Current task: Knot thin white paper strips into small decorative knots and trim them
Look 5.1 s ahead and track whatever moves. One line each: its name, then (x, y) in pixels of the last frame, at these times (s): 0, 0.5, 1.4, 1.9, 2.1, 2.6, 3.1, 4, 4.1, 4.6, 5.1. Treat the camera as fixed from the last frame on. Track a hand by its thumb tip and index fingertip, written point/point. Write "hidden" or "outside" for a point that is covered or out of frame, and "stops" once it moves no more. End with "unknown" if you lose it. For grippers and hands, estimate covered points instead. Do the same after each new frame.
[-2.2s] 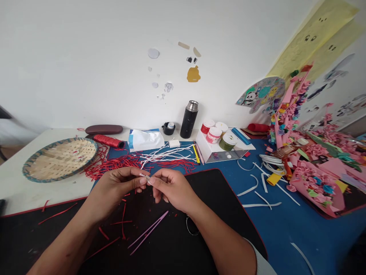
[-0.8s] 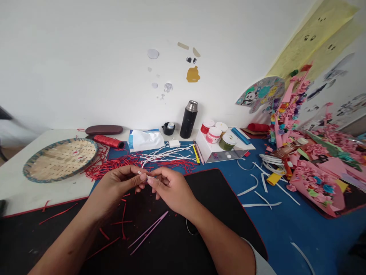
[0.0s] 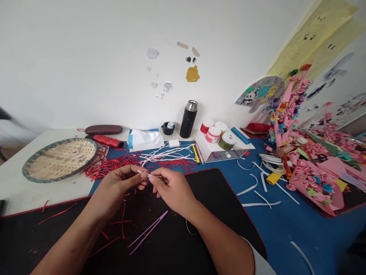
folded white paper strip: (147, 174) (148, 174) (149, 175) (150, 175) (150, 173) (152, 176) (152, 181) stops
left hand: (150, 174)/(147, 174) (149, 173)/(146, 173) (150, 173)/(147, 179) (150, 172)/(147, 174) (148, 170)/(147, 172) (154, 174)/(151, 176) (156, 182)/(154, 187) (154, 181)/(153, 182) (154, 187)/(154, 184) (155, 183)/(154, 186) (154, 181)/(150, 181)
right hand: (149, 178)/(146, 180) (151, 173)/(149, 176) (152, 173)/(150, 177) (152, 172)/(152, 177) (152, 172)/(151, 175) (153, 170)/(153, 173) (149, 175)/(151, 179) (151, 171)/(154, 176) stops

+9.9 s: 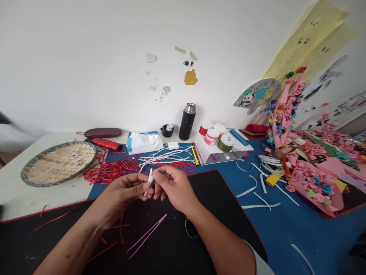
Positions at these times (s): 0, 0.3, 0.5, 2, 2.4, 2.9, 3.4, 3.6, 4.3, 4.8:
left hand: (152, 184)/(153, 184) (152, 182)/(152, 178) (149, 177)/(147, 178) (152, 179)/(148, 181) (150, 178)/(145, 183) (150, 179)/(148, 181) (153, 178)/(150, 179) (152, 177)/(148, 180) (153, 179)/(152, 182) (150, 177)/(149, 182)

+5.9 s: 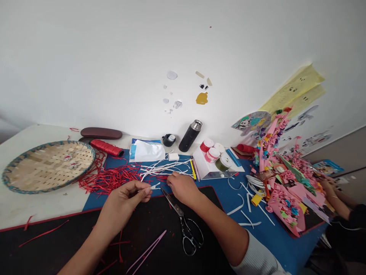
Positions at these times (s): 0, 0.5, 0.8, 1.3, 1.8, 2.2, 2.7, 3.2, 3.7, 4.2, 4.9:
folded white paper strip: (154, 186) (155, 187) (152, 185) (155, 189) (157, 194) (155, 191) (154, 190) (156, 191) (155, 191) (151, 186) (147, 194)
thin red tie strip: hidden (175, 181) (180, 185) (158, 183) (153, 196) (152, 195) (151, 194) (152, 195) (152, 195) (149, 191) (149, 189)
left hand: (153, 188)/(150, 189) (153, 188)/(150, 189) (151, 187)/(148, 185) (155, 194)/(150, 189) (156, 196)/(155, 190) (155, 192)/(151, 192) (153, 190)/(150, 189) (156, 194)/(153, 188) (157, 191)/(152, 191) (152, 187)/(145, 186) (152, 192)/(150, 196)
right hand: (169, 182)/(168, 184) (171, 182)/(169, 182) (172, 185)/(172, 187) (155, 183)/(158, 184) (151, 189)/(154, 189) (154, 187)/(151, 188) (147, 194)/(151, 196) (149, 192)/(150, 191) (150, 191)/(150, 192) (148, 192)/(147, 194) (149, 197)/(147, 201)

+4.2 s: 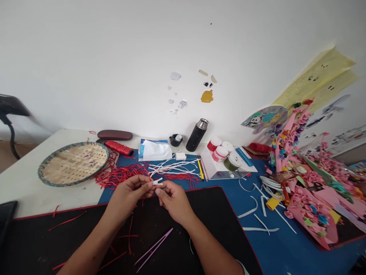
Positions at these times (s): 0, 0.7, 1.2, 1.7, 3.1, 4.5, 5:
folded white paper strip: (157, 183) (154, 191) (169, 198) (161, 187) (166, 198) (158, 184) (158, 183)
left hand: (157, 183)/(152, 183) (159, 189)/(156, 193) (168, 197)/(162, 200) (157, 187)/(154, 188) (162, 194)/(159, 198) (159, 183)/(154, 186) (158, 183)/(152, 184)
right hand: (154, 189)/(154, 191) (156, 194)/(153, 197) (166, 183)/(164, 186) (151, 194)/(152, 201) (161, 188)/(160, 193) (158, 191)/(156, 195) (163, 185)/(160, 185)

